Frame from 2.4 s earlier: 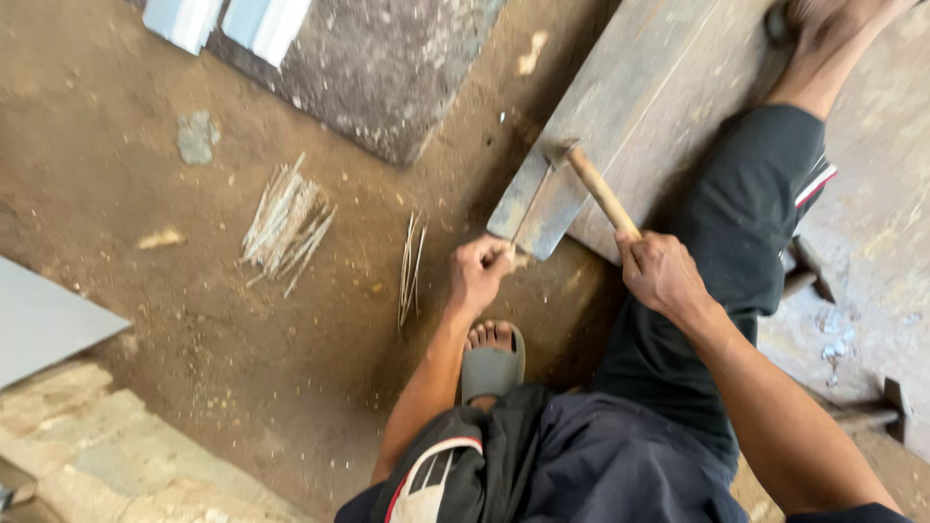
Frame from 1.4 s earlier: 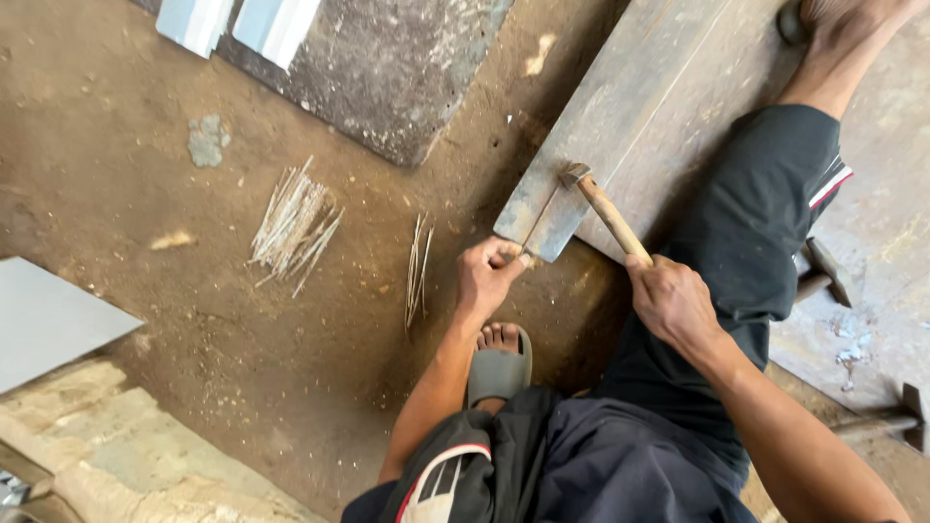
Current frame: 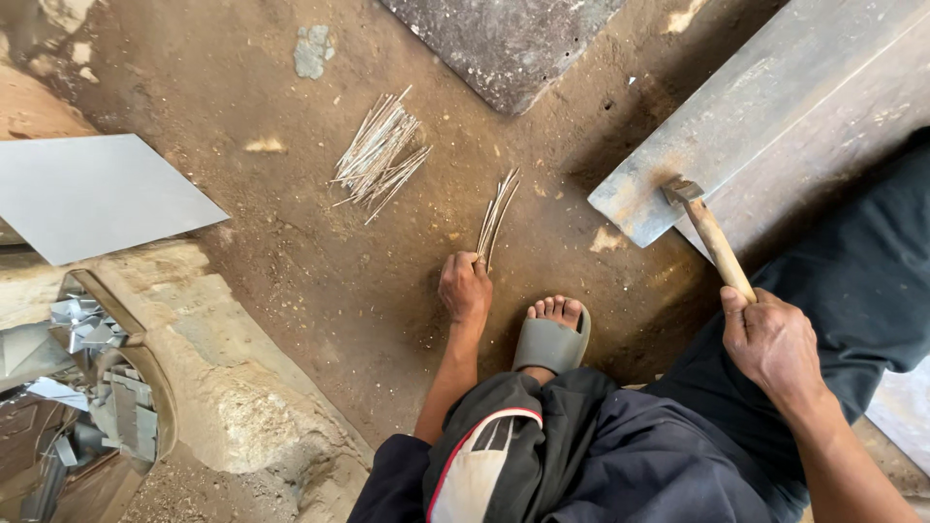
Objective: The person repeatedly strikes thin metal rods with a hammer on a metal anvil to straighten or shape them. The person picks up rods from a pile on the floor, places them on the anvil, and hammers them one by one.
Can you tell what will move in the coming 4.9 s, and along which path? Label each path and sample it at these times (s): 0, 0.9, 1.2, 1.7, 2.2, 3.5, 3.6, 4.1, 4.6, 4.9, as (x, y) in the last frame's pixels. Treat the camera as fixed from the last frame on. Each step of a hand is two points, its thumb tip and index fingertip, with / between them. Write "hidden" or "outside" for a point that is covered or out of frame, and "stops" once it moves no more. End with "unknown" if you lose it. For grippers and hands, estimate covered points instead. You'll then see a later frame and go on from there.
wooden-handled hammer: (715, 244) (752, 213) (739, 221) (712, 230) (704, 241) (747, 207) (764, 208) (704, 245) (699, 269) (717, 272)
thin metal rod: (491, 221) (639, 192) (640, 196) (639, 191) (641, 190) (641, 193) (643, 193) (637, 197) (602, 173) (581, 232)
left hand: (481, 262)/(475, 256) (589, 237)/(591, 225) (594, 234)/(594, 231) (592, 239)/(597, 229) (593, 236)/(595, 231) (592, 233)/(592, 231) (591, 233)/(589, 233) (593, 233)/(591, 229) (581, 227)/(577, 226) (631, 270)/(626, 264)
right hand: (727, 289)/(744, 326) (742, 264)/(741, 299) (728, 276)/(736, 311) (718, 282)/(726, 305) (713, 289)/(722, 313) (737, 257)/(744, 294) (746, 257)/(749, 299) (709, 286)/(725, 314) (700, 292)/(691, 344) (653, 280)/(637, 277)

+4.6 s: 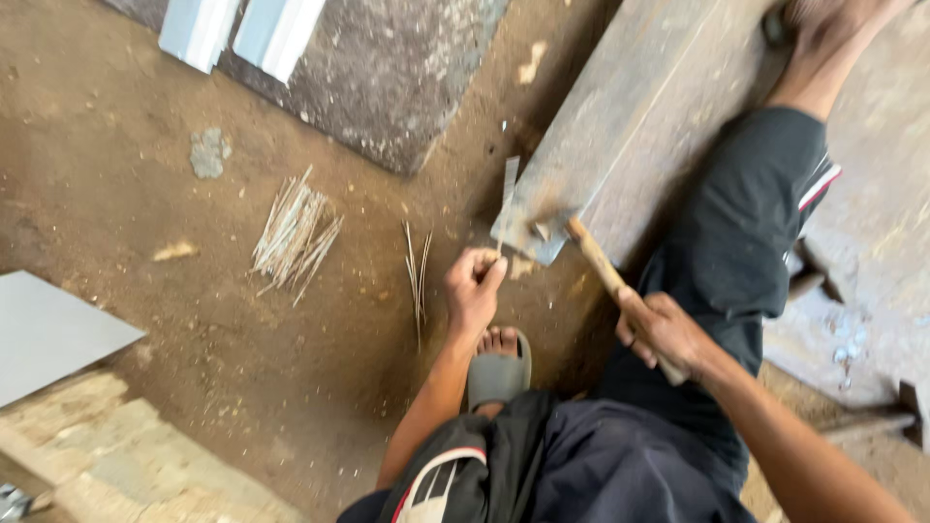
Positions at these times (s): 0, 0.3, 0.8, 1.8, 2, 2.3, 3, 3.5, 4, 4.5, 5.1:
wooden-handled hammer: (603, 270) (604, 268) (604, 268) (612, 241) (610, 226) (614, 218) (598, 204) (603, 208) (590, 237) (620, 209) (575, 260)
thin metal rod: (506, 208) (500, 263) (583, 308) (537, 211) (539, 211) (539, 215) (537, 215) (541, 218) stops
left hand: (501, 259)/(498, 258) (552, 286)/(546, 282) (532, 321)/(538, 316) (516, 260)/(517, 254) (519, 261)/(522, 256) (517, 267)/(521, 261) (516, 263)/(519, 258) (518, 265)/(517, 256) (520, 263)/(518, 254) (523, 264)/(518, 255) (527, 264)/(522, 255)
right hand: (619, 291)/(627, 340) (573, 290)/(559, 291) (631, 289)/(641, 302) (622, 279)/(640, 292) (630, 262)/(642, 282) (627, 254)/(640, 277) (623, 249)/(638, 273) (624, 252)/(641, 279) (618, 277)/(640, 298) (638, 246)/(655, 276) (617, 297)/(640, 315)

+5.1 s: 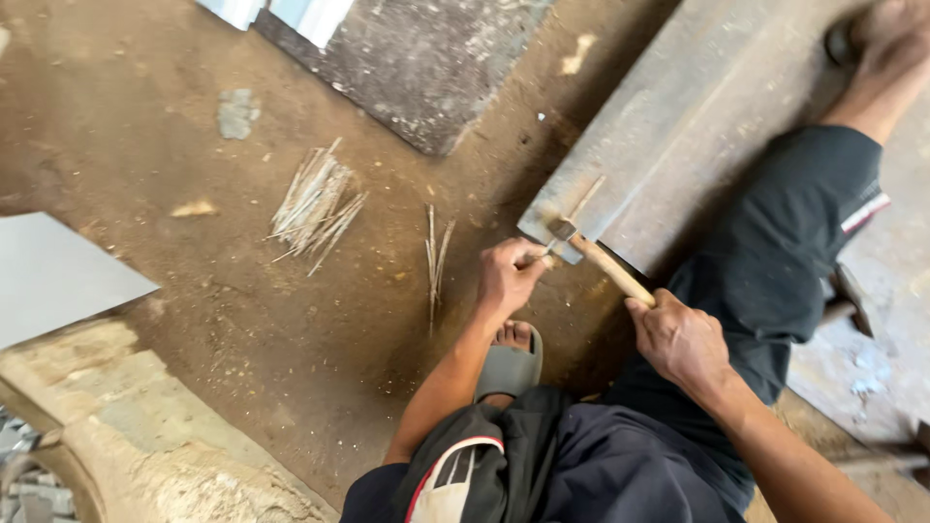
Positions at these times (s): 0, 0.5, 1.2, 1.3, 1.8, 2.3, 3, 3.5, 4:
wooden-handled hammer: (604, 263) (626, 269) (622, 262) (623, 264) (622, 263) (657, 223) (636, 214) (625, 231) (621, 247)
thin metal rod: (573, 215) (398, 198) hidden hidden hidden hidden hidden hidden hidden
thin metal rod: hidden hidden hidden hidden (434, 279) (564, 201) stops
left hand: (546, 259)/(542, 250) (397, 240)/(395, 232) (444, 300)/(435, 302) (446, 305)/(431, 306) (429, 321)/(419, 311) (531, 251)/(529, 250) (531, 254)/(537, 252) stops
right hand: (635, 303)/(656, 324) (657, 302)/(682, 330) (653, 297)/(678, 322) (651, 295)/(674, 322) (645, 295)/(666, 317) (663, 258)/(665, 286) (647, 263)/(658, 285) (639, 274)/(654, 299) (634, 290)/(653, 313)

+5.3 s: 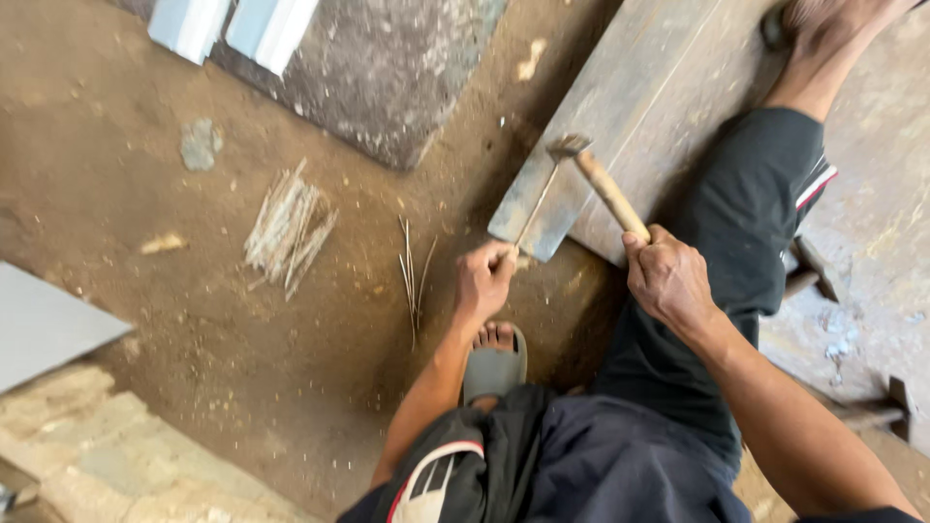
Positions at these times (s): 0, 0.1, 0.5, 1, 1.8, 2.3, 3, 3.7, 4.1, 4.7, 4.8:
wooden-handled hammer: (609, 195) (606, 194) (621, 185) (595, 229) (599, 266) (599, 266) (608, 226) (614, 208) (584, 240) (625, 181) (607, 200)
thin metal rod: (536, 203) (536, 203) (542, 203) (541, 205) (522, 214) (588, 294) (536, 207) stops
left hand: (511, 254)/(512, 248) (510, 254)/(510, 248) (511, 254)/(510, 247) (510, 255)/(511, 243) (565, 266)/(564, 268) (533, 309)/(541, 302) (519, 254)/(518, 253) (518, 257)/(520, 254) (519, 257)/(518, 253) stops
right hand: (627, 231)/(641, 255) (625, 238)/(644, 261) (637, 231)/(653, 259) (619, 267)/(645, 292) (590, 277)/(587, 268) (642, 289)/(647, 295) (623, 281)/(651, 299) (635, 257)/(636, 280) (613, 282)/(635, 311) (645, 235)/(655, 267) (640, 247)/(651, 268)

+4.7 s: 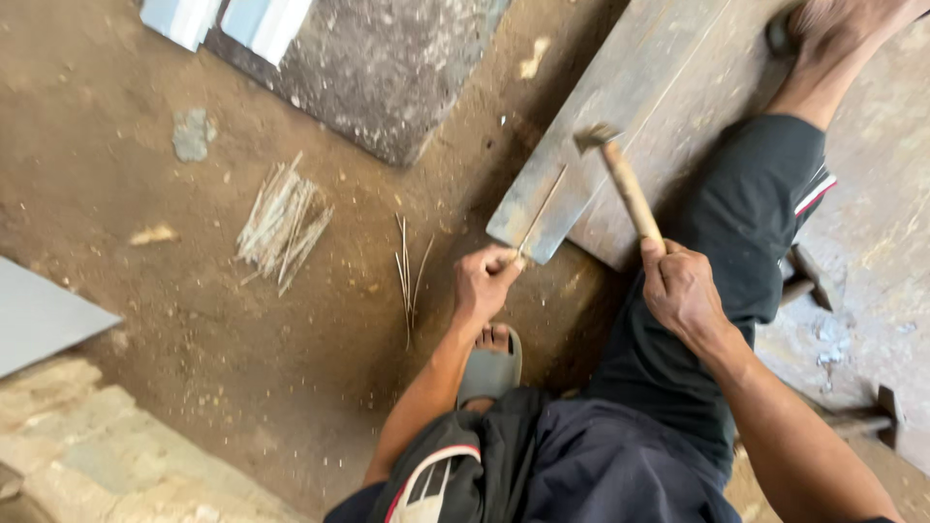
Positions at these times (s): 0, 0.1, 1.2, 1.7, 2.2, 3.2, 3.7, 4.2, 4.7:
wooden-handled hammer: (628, 190) (609, 209) (598, 236) (617, 237) (618, 235) (627, 213) (633, 219) (624, 204) (592, 235)
thin metal rod: (542, 209) (539, 213) (545, 212) (310, 216) hidden hidden hidden hidden hidden
thin metal rod: hidden hidden hidden hidden (418, 286) (535, 200) (544, 211) stops
left hand: (520, 263)/(515, 254) (520, 264)/(514, 255) (528, 259)/(517, 253) (320, 253)/(311, 252) (429, 329)/(421, 328) (505, 246)/(504, 241) (506, 265)/(508, 253) stops
right hand: (642, 240)/(651, 272) (637, 252)/(647, 274) (628, 288)/(649, 314) (646, 279)/(663, 304) (648, 279)/(665, 303) (634, 253)/(643, 285) (644, 261)/(648, 281) (642, 259)/(650, 282) (619, 282)/(634, 306)

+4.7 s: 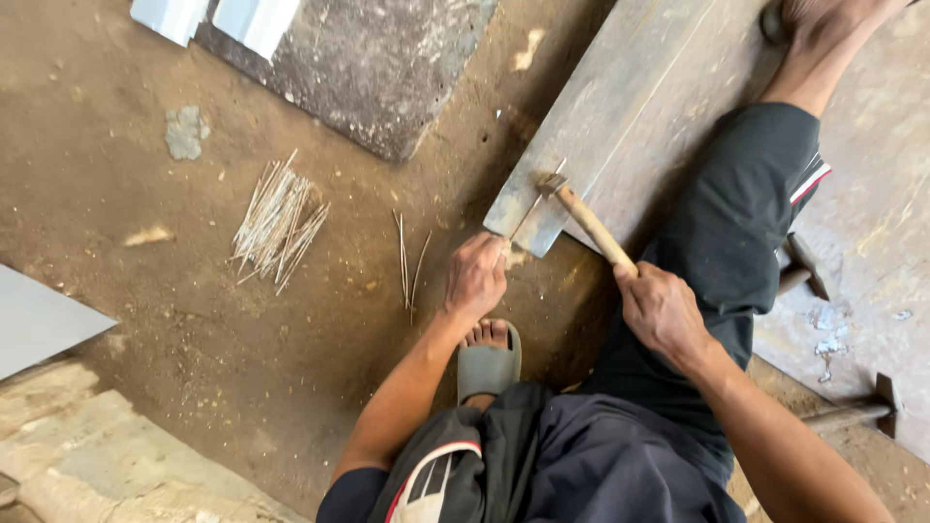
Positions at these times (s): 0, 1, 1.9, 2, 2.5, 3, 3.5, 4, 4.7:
wooden-handled hammer: (591, 227) (612, 188) (614, 200) (609, 198) (611, 232) (622, 236) (622, 236) (617, 203) (624, 193)
thin metal rod: (536, 202) (537, 199) (539, 204) (537, 206) (483, 226) (564, 283) (532, 267) (537, 199) (537, 203)
left hand: (501, 256)/(505, 243) (493, 257)/(499, 251) (508, 256)/(509, 251) (509, 258)/(509, 253) (526, 266)/(524, 263) (513, 271)/(520, 268) (526, 287)/(529, 286) (518, 247)/(521, 239) (511, 253)/(514, 244)
right hand: (619, 274)/(635, 299) (630, 239)/(644, 267) (631, 243)/(640, 272) (629, 246)/(640, 276) (636, 250)/(630, 275) (621, 283)/(625, 301) (631, 244)/(638, 226) (630, 255)/(645, 276) (635, 251)/(645, 278)

